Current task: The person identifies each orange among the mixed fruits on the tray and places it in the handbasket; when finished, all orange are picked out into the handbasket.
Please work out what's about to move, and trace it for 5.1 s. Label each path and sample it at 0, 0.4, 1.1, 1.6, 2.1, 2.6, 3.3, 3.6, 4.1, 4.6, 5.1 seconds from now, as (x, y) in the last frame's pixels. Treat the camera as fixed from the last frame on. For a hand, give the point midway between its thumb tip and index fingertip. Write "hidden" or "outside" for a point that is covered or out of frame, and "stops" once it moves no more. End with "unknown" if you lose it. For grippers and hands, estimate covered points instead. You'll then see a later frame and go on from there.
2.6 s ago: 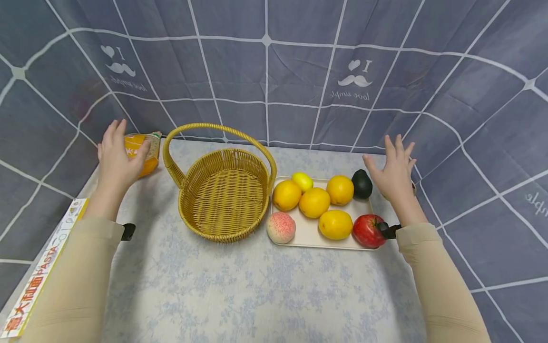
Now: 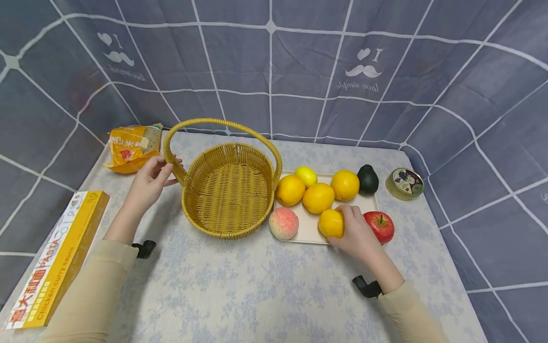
orange: (333, 223) (334, 221) (289, 207) (216, 193) (214, 205) (209, 209) stops
right hand: (331, 225) (332, 219) (293, 202) (216, 187) (211, 200) (205, 205) (220, 203) (265, 203) (316, 190) (317, 192) (316, 199)

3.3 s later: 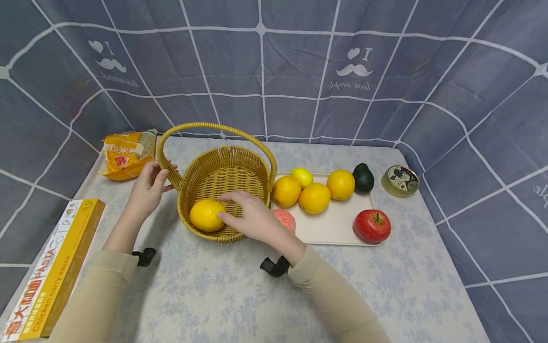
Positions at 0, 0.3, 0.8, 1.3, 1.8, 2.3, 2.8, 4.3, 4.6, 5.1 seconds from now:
orange: (314, 198) (314, 198) (314, 198) (314, 198) (313, 202) (312, 204) (314, 206) (237, 201) (237, 202) (237, 213)
right hand: (215, 207) (260, 205) (311, 190) (312, 192) (312, 200) (309, 203) (310, 204) (234, 198) (234, 199) (233, 211)

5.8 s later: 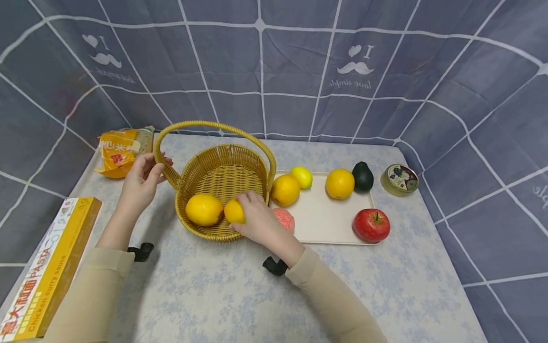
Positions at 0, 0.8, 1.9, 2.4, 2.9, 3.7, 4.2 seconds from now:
orange: (340, 184) (340, 184) (338, 183) (337, 182) (337, 183) (316, 185) (265, 207)
right hand: (229, 210) (315, 176) (341, 176) (337, 179) (338, 179) (318, 182) (264, 202)

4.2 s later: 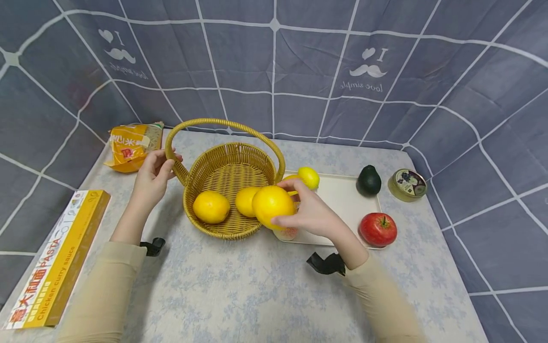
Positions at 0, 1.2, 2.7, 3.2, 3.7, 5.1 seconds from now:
orange: (273, 207) (216, 170) (228, 181) stops
right hand: (273, 202) (215, 163) (226, 179) (288, 187) (295, 186) (290, 191)

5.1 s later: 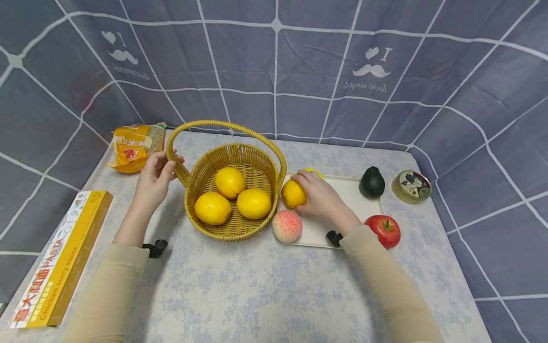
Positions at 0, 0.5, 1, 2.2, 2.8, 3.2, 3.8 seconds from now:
orange: (295, 193) (298, 196) (257, 204) (243, 163) (250, 169) (252, 171) (252, 174)
right hand: (291, 193) (294, 196) (255, 202) (242, 156) (247, 163) (247, 166) (242, 172)

